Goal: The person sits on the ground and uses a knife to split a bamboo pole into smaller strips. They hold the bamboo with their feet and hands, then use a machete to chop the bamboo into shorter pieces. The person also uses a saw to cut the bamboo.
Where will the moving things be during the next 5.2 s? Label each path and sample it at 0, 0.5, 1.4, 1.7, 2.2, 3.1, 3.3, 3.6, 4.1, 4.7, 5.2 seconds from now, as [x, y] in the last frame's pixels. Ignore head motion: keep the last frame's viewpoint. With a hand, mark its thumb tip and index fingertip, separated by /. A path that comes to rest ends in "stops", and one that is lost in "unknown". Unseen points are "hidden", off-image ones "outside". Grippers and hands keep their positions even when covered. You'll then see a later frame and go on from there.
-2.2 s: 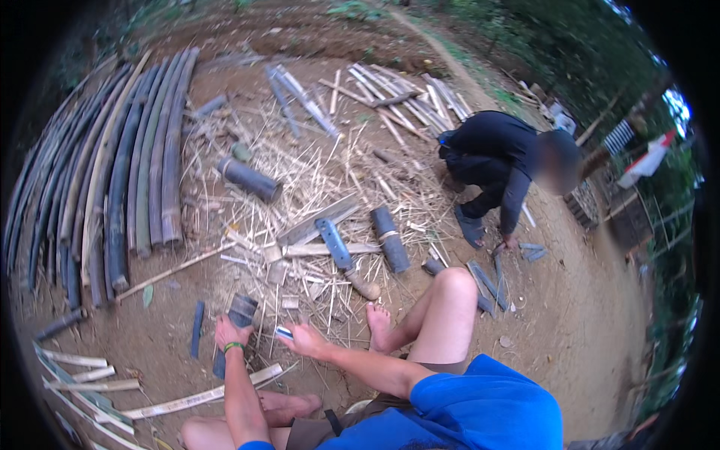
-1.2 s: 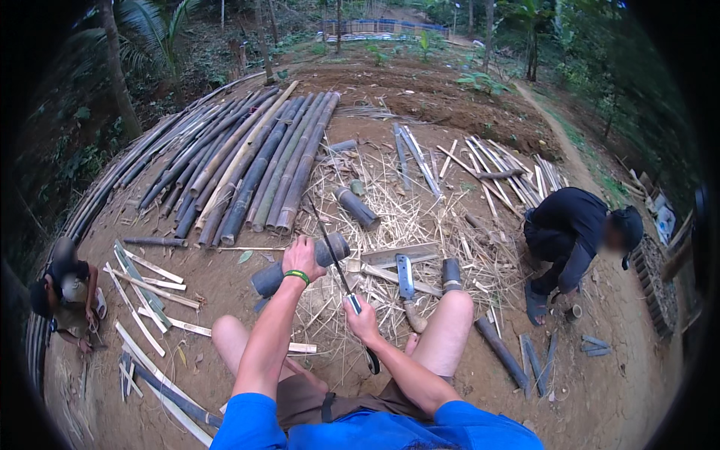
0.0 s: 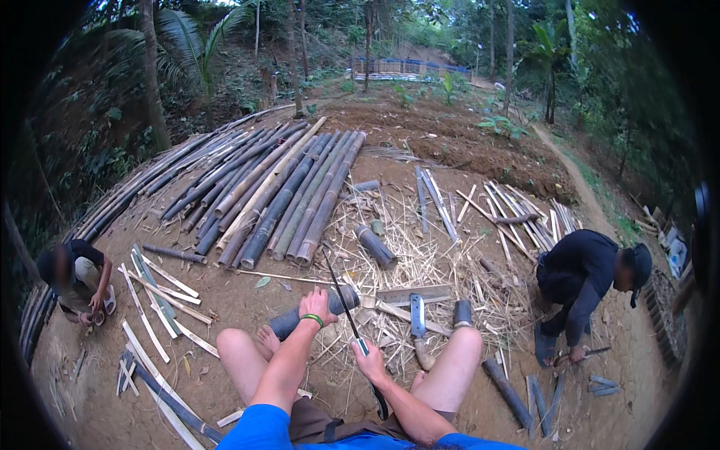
short dark bamboo tube: [314, 312] [325, 331] [336, 338] [330, 339] [326, 346] stops
hand saw with black handle: [358, 336] [363, 355] [375, 358] [369, 359] [363, 368] [354, 366] [356, 367] [359, 367] [355, 362] [356, 360] [357, 366]
left hand: [336, 320]/[323, 296] [344, 339]/[334, 317] [354, 344]/[343, 323] [350, 346]/[337, 323] [344, 353]/[333, 329] [336, 351]/[325, 331] [338, 354]/[327, 334] [340, 353]/[331, 335] [337, 355]/[328, 337] [332, 357]/[318, 332] [340, 367]/[322, 338]
right hand: [354, 343]/[357, 347] [358, 360]/[363, 363] [368, 366]/[375, 369] [362, 365]/[370, 369] [355, 369]/[362, 372] [348, 368]/[356, 371] [351, 369]/[359, 372] [353, 368]/[361, 372] [350, 364]/[357, 368] [350, 362]/[360, 366] [351, 368]/[361, 372]

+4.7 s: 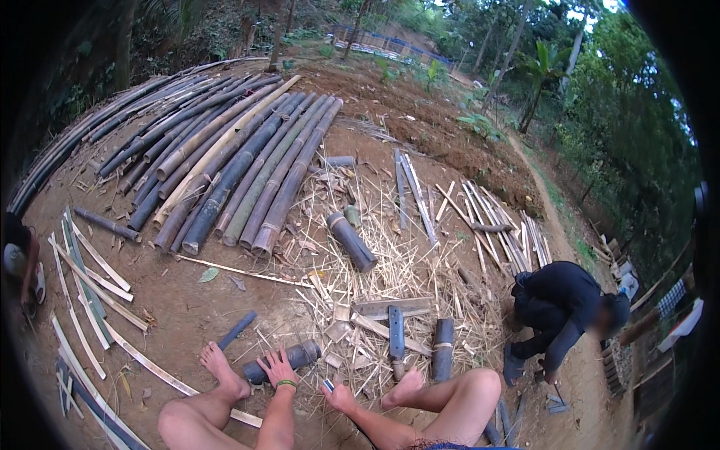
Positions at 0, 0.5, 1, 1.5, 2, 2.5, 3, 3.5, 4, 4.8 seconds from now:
short dark bamboo tube: [281, 363] [283, 366] [283, 366] [284, 366] [284, 367] [283, 365] [281, 350] stops
hand saw with black handle: [326, 381] [328, 388] [328, 387] [328, 386] [327, 389] [328, 389] [326, 373] [320, 368] stops
left hand: [296, 375]/[279, 346] [307, 389]/[283, 352] [304, 386]/[285, 353] [304, 387]/[284, 354] [304, 385]/[283, 354] [299, 370]/[291, 348] [297, 355]/[288, 335] stops
right hand: [320, 386]/[330, 387] [321, 392]/[331, 394] [322, 391]/[331, 393] [324, 393]/[331, 393] [323, 394]/[330, 395] [323, 393]/[331, 393] [322, 377]/[328, 378] [316, 371]/[323, 375] [312, 365]/[320, 370] [313, 365]/[321, 369]

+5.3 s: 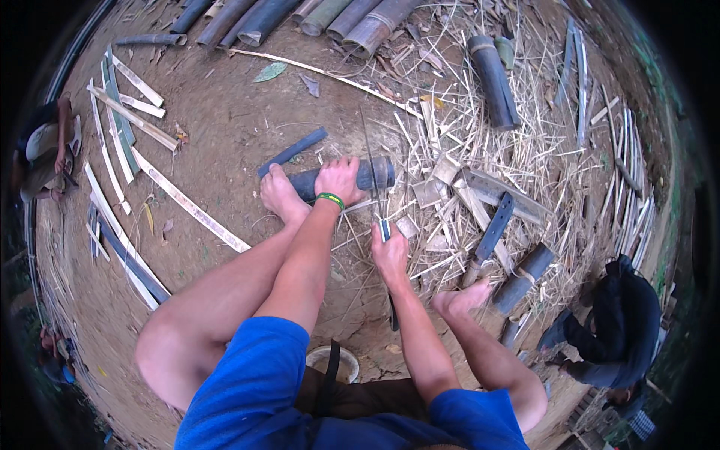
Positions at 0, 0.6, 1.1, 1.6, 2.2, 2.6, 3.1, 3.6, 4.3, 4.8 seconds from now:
hand saw with black handle: [382, 220] [385, 228] [387, 255] [383, 198] [392, 264] [390, 252] [384, 199] [389, 259] [391, 251] [385, 225]
right hand: [376, 224]/[384, 227] [380, 237]/[387, 241] [378, 252]/[386, 257] [375, 203]/[383, 213] [382, 253]/[387, 260] [379, 240]/[384, 245] [379, 215]/[384, 224] [379, 234]/[382, 244] [380, 233]/[385, 244] [378, 237]/[386, 238]

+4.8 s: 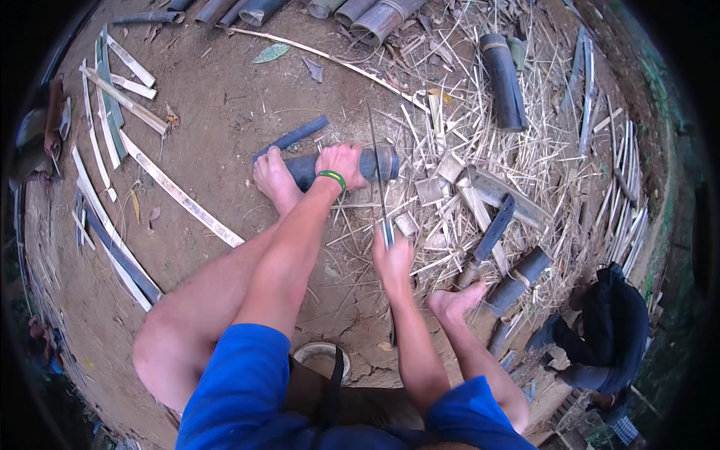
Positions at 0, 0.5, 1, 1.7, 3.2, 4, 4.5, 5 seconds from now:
short dark bamboo tube: [341, 168] [343, 168] [339, 168] [338, 170] [342, 173] [339, 176] [341, 181] [342, 187]
hand saw with black handle: [386, 222] [387, 222] [383, 205] [383, 234] [380, 218] [383, 232] [387, 248] [391, 245]
left hand: [361, 183]/[355, 155] [366, 176]/[359, 151] [364, 183]/[358, 152] [364, 184]/[358, 154] [363, 189]/[361, 159] [360, 193]/[359, 160] [356, 200]/[353, 166] [361, 201]/[355, 169]
right hand: [379, 234]/[385, 234] [378, 223]/[383, 232] [377, 221]/[381, 228] [377, 241]/[381, 248] [370, 219]/[377, 227] [376, 240]/[382, 246] [381, 257]/[391, 260] [384, 245]/[390, 250]

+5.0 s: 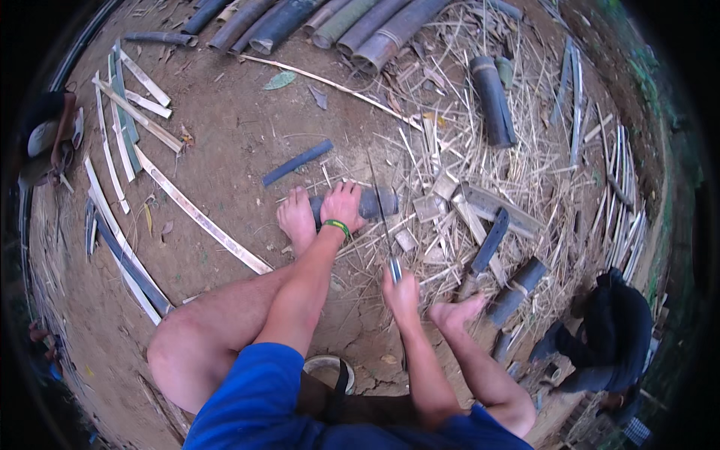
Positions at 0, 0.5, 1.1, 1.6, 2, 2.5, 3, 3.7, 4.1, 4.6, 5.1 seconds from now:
hand saw with black handle: [393, 259] [389, 224] [386, 220] [397, 271] [408, 279] [389, 201] [397, 248] [394, 231] [392, 232] [394, 259] [394, 293]
right hand: [386, 259]/[392, 264] [382, 248]/[388, 257] [388, 264]/[394, 266] [389, 264]/[395, 264] [394, 274]/[402, 277] [386, 219]/[392, 228] [391, 255]/[400, 260] [390, 251]/[397, 254] [388, 253]/[395, 258] [387, 263]/[394, 270] [389, 298]/[397, 291]

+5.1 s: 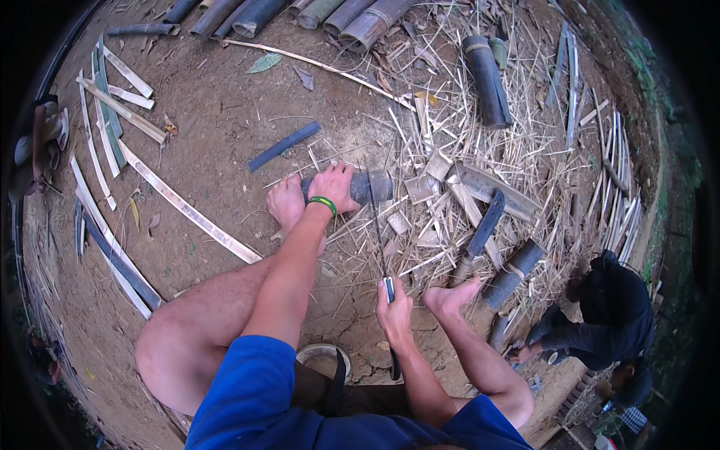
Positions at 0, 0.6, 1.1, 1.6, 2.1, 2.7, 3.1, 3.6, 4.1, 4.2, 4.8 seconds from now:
short dark bamboo tube: [340, 189] [341, 187] [338, 187] [343, 174] [341, 185] [336, 193] [338, 199] [337, 199] [337, 196] [337, 197] [340, 190]
hand saw with black handle: [387, 278] [394, 281] [391, 266] [387, 212] [380, 228] [402, 243] [396, 256] [396, 259] [388, 238] [397, 269] [400, 254]
right hand: [382, 283]/[390, 276] [388, 285]/[394, 283] [383, 256]/[389, 255] [380, 229]/[387, 227] [373, 230]/[380, 232] [397, 247]/[401, 250] [390, 261]/[395, 262] [387, 257]/[395, 254] [385, 253]/[391, 252] [389, 272]/[395, 271] [390, 260]/[391, 266]

